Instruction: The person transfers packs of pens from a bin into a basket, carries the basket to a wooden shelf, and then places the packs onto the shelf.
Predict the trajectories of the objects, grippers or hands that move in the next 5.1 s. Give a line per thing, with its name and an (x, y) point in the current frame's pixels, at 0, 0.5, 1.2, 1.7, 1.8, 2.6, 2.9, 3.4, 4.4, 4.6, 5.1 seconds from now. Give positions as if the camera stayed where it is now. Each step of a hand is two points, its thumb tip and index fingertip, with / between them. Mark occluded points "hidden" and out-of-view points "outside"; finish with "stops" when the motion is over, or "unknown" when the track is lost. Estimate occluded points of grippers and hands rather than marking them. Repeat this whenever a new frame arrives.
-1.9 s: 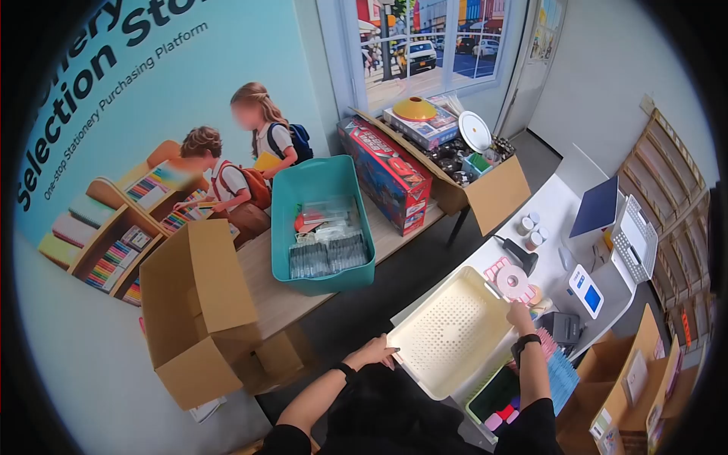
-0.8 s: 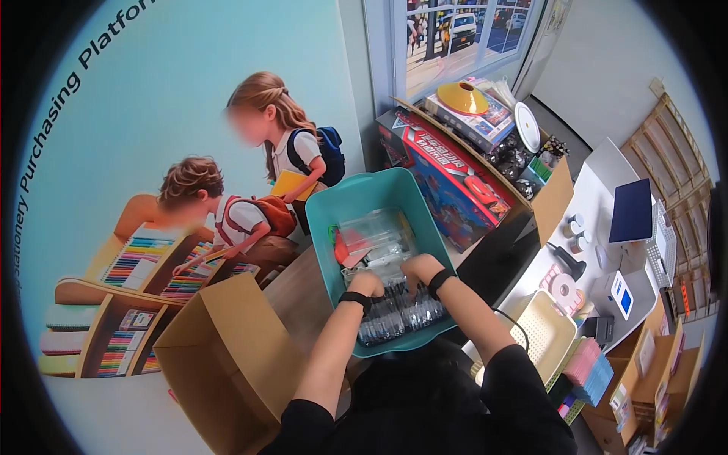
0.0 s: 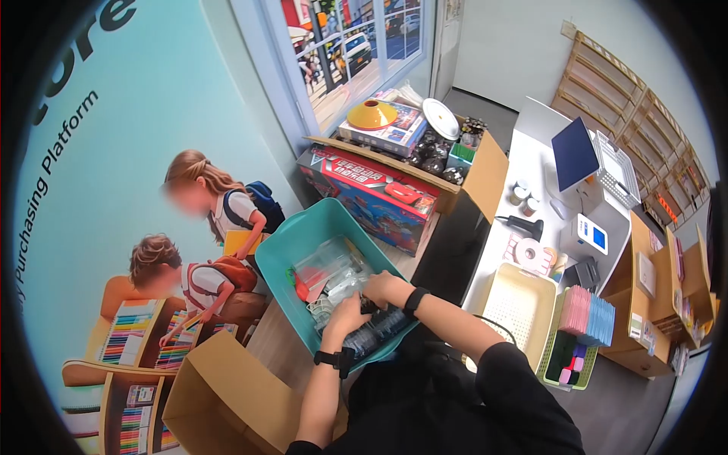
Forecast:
stack of clear pen packs: (366, 304) (401, 285) (490, 350) (481, 356) stops
stack of clear pen packs: (389, 322) (389, 322) (389, 322) (389, 322) (388, 321) (376, 310) (367, 315) (368, 314) (521, 329) (511, 324) (503, 322)
left hand: (369, 318)/(358, 297) (403, 303)/(397, 275) (494, 348)/(497, 337) (499, 304)/(506, 290) (456, 274)/(463, 260) (348, 328)/(339, 313) (347, 331)/(340, 310) (343, 335)/(340, 314) (513, 317)/(504, 303) (499, 322)/(500, 303) (390, 308)/(388, 295)
right hand: (385, 308)/(367, 297) (422, 295)/(420, 271) (509, 349)/(508, 335) (506, 346)/(506, 337) (501, 332)/(501, 321) (394, 308)/(388, 296) (380, 312)/(373, 299) (395, 321)/(388, 301) (528, 329)/(531, 313) (519, 323)/(517, 312) (507, 312)/(506, 301)

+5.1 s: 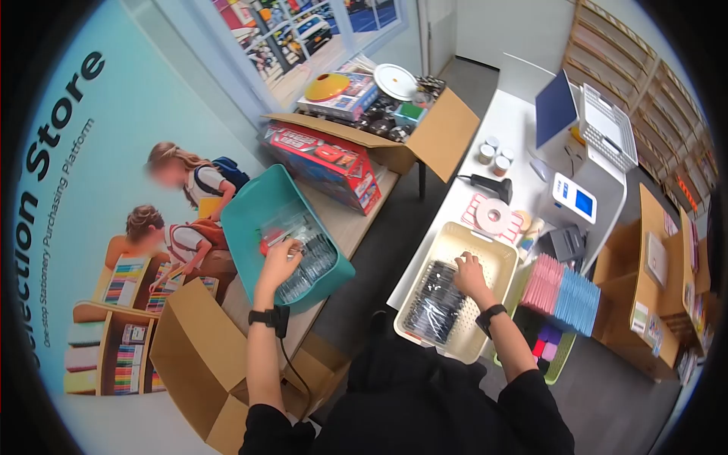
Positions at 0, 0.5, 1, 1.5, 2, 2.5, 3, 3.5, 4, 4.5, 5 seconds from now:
stack of clear pen packs: (317, 255) (317, 255) (317, 255) (316, 254) (322, 255) (292, 234) (424, 257) (436, 322) stops
left hand: (298, 254)/(299, 243) (306, 245)/(302, 242) (325, 248)/(315, 248) (316, 257)/(306, 242) (319, 264)/(316, 247) (280, 244)/(272, 221) (411, 259)/(400, 242) (430, 317)/(424, 307) (337, 248)/(343, 236) (289, 264)/(289, 261) (287, 269)/(292, 265)
right hand: (455, 277)/(455, 264) (398, 262)/(395, 250) (362, 256)/(361, 246) (341, 255)/(339, 245) (354, 261)/(354, 251) (348, 266)/(350, 244) (434, 265)/(446, 247) (450, 324)/(452, 337) (456, 281)/(464, 286) (368, 267)/(372, 263) (325, 255)/(329, 250)

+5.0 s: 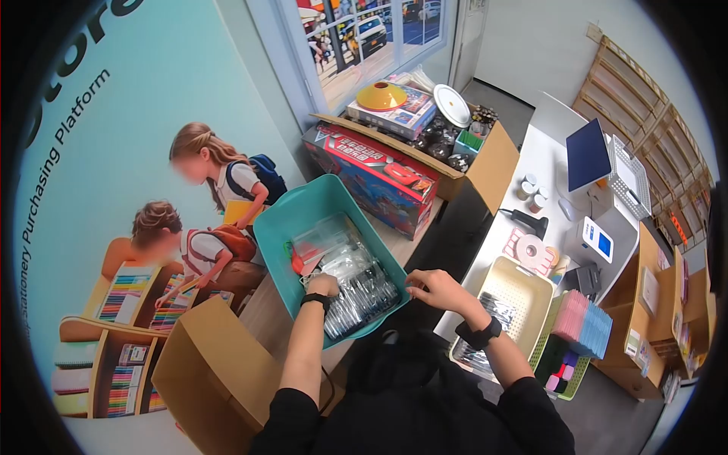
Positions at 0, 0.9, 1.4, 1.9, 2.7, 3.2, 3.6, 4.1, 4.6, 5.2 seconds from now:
stack of clear pen packs: (346, 312) (347, 310) (346, 310) (350, 269) (512, 312) (507, 308) stops
left hand: (330, 293)/(331, 288) (336, 306)/(331, 297) (339, 308)/(335, 285) (328, 269)/(318, 243) (510, 296)/(493, 279) (498, 301)/(498, 281) (373, 246)/(373, 241) (363, 277)/(354, 272) (368, 275)/(357, 272) (366, 297)/(359, 283)
right hand: (410, 290)/(410, 284) (429, 294)/(428, 288) (444, 299)/(443, 291) (453, 306)/(449, 287) (526, 315)/(519, 314) (525, 309)/(532, 306) (505, 287)/(508, 273) (475, 302)/(475, 289) (446, 301)/(448, 290) (430, 296)/(430, 286)

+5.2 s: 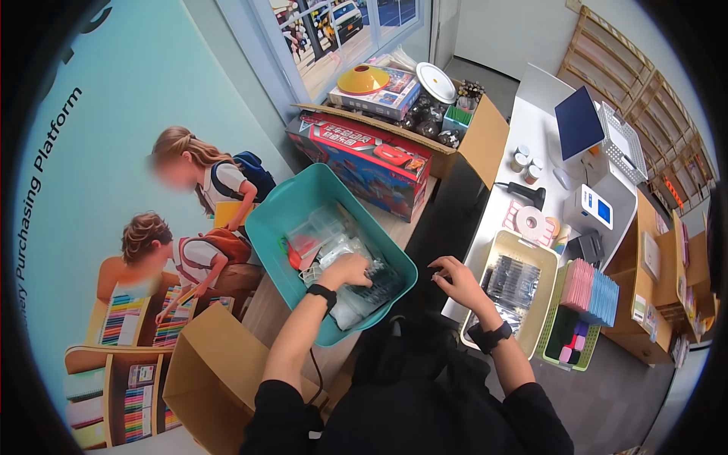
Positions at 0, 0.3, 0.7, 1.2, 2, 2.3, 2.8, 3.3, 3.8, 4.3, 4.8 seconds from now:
cream perforated plastic basket: (513, 295) (513, 295) (513, 295) (513, 295) (502, 295) (504, 297) (526, 305) (585, 390) outside outside outside
stack of clear pen packs: (375, 281) (362, 243) (498, 244) (505, 321) (484, 317) hidden hidden hidden hidden hidden hidden
left hand: (369, 286)/(360, 272) (349, 252)/(341, 241) (489, 246)/(478, 240) (498, 323)/(479, 322) (472, 292)/(458, 298) (472, 293)/(462, 297) (493, 296)/(488, 291) (577, 373)/(572, 367) (575, 451)/(573, 446) outside outside
right hand: (436, 278)/(434, 268) (435, 271)/(433, 257) (529, 264)/(509, 240) (522, 336)/(523, 343) (527, 332)/(531, 329) (529, 332)/(529, 329) (548, 356)/(553, 341) (575, 436)/(579, 429) outside outside outside

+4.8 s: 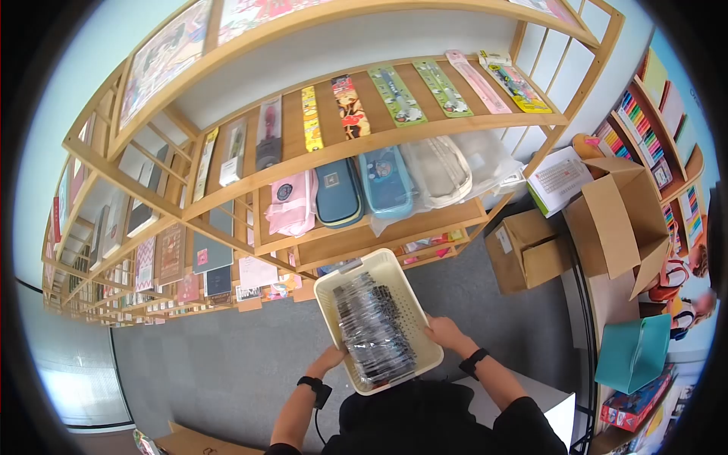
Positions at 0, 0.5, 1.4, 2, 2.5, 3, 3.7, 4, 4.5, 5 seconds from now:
cream perforated plastic basket: (378, 321) (390, 317) (388, 301) (386, 302) stops
clear pack of black pens: hidden hidden hidden hidden hidden (374, 290) (324, 251) (313, 250) stops
left hand: (349, 346)/(350, 344) (363, 340)/(365, 336) (362, 317)/(361, 314) (361, 316)/(360, 315) (373, 311)/(376, 294) (370, 297)/(371, 290) (315, 258)/(306, 246) (323, 260)/(318, 248) stops
right hand: (426, 329)/(423, 315) (433, 325)/(430, 311) (416, 309)/(416, 307) (414, 309)/(417, 307) (413, 303)/(418, 298) (412, 300)/(416, 294) (340, 263)/(335, 249) (329, 264)/(327, 248) (378, 292)/(374, 284) (390, 292)/(391, 277)

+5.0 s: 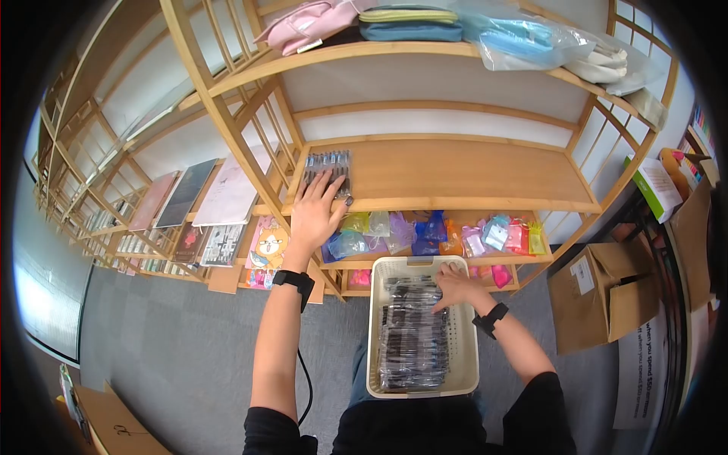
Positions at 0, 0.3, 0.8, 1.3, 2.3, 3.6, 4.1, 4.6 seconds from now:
clear pack of black pens: (326, 175) (326, 175) (326, 175) (326, 175) (326, 175) (352, 162) (341, 170) (341, 169)
clear pack of black pens: (415, 296) (406, 296) (402, 295) (400, 186) (379, 171) (437, 165) (440, 166) (423, 170)
left hand: (344, 202)/(341, 176) (342, 202)/(341, 176) (342, 203)/(339, 177) (341, 204)/(342, 177) (345, 205)/(347, 177) (346, 177)/(340, 155) (336, 196)/(343, 180) (374, 194)/(360, 168)
right hand: (435, 309)/(441, 285) (425, 302)/(426, 282) (414, 292)/(416, 280) (412, 160)/(412, 151) (376, 224)/(365, 179) (441, 174)/(438, 162) (422, 181)/(440, 163) (394, 215)/(411, 175)

